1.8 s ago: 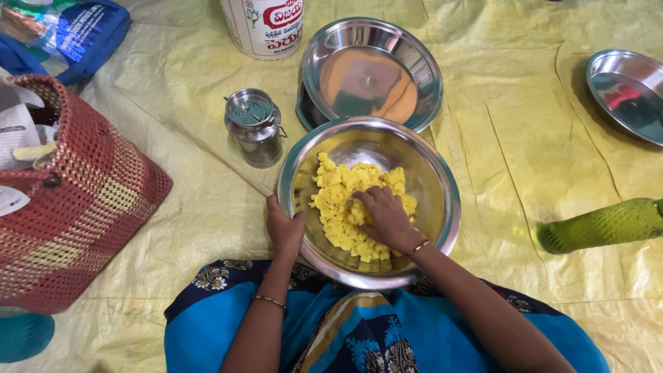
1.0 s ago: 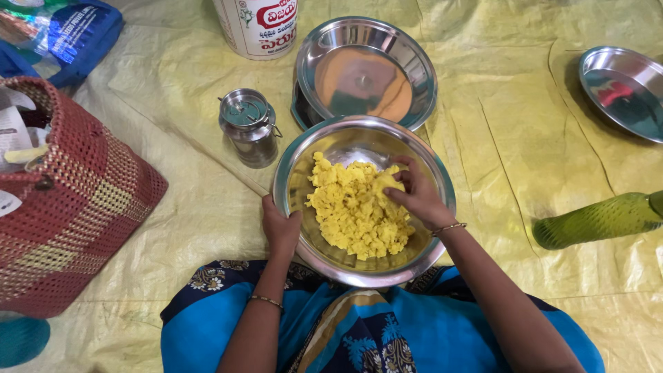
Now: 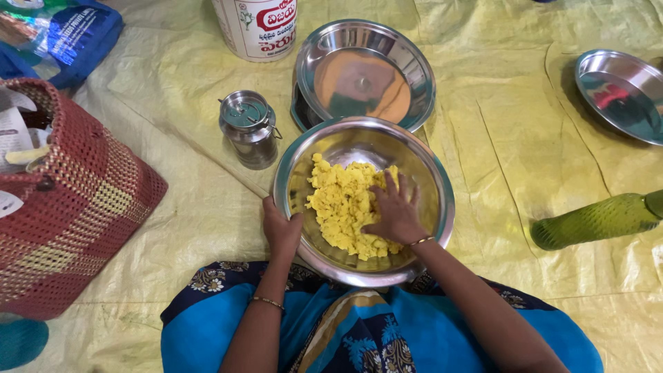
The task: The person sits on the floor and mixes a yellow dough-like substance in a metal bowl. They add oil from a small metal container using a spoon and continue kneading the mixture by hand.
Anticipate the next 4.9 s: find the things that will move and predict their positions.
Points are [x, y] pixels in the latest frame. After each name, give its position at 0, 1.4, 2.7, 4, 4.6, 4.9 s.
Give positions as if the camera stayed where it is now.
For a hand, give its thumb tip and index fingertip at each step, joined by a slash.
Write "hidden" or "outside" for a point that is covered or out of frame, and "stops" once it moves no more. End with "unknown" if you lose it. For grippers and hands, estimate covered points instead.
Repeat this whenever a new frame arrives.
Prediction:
right hand: [363, 233]/[371, 186] [304, 182]/[309, 168] [378, 249]/[405, 214] [341, 251]/[343, 210] [355, 166]/[360, 155] [298, 203]/[303, 179]

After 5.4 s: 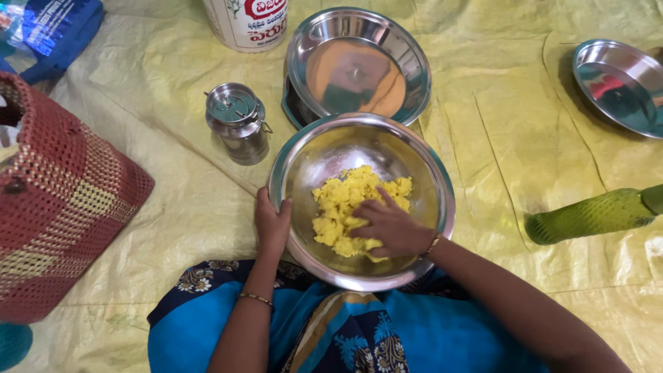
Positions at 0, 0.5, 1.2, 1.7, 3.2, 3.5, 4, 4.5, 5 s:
right hand: [371, 254]/[353, 235] [353, 170]/[361, 153] [350, 264]/[336, 255] [393, 197]/[391, 193] [398, 221]/[385, 205] [404, 189]/[406, 187] [355, 182]/[369, 175] [331, 255]/[321, 231] [349, 186]/[347, 153]

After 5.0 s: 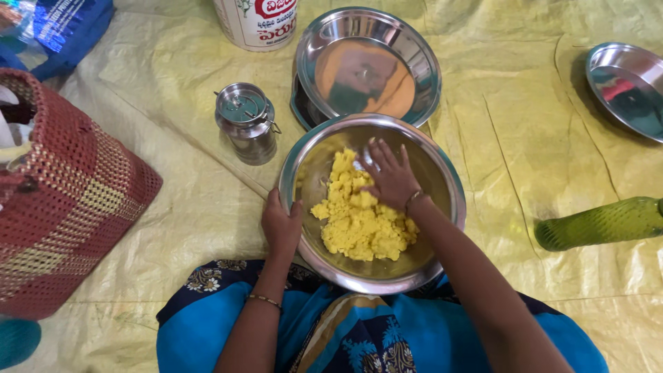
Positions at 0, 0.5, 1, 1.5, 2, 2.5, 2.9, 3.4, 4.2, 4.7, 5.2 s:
crumbly yellow dough: [360, 212] [360, 213] [357, 209] [354, 209] [354, 218] [360, 216] [360, 219] [376, 217] [367, 213] [365, 212] [368, 207]
right hand: [358, 188]/[356, 155] [383, 198]/[399, 184] [357, 268]/[381, 215] [369, 161]/[375, 150] [306, 196]/[305, 179] [377, 264]/[362, 235] [386, 208]/[386, 190] [340, 212]/[335, 200] [400, 206]/[396, 189] [375, 224]/[370, 219] [367, 257]/[349, 239]

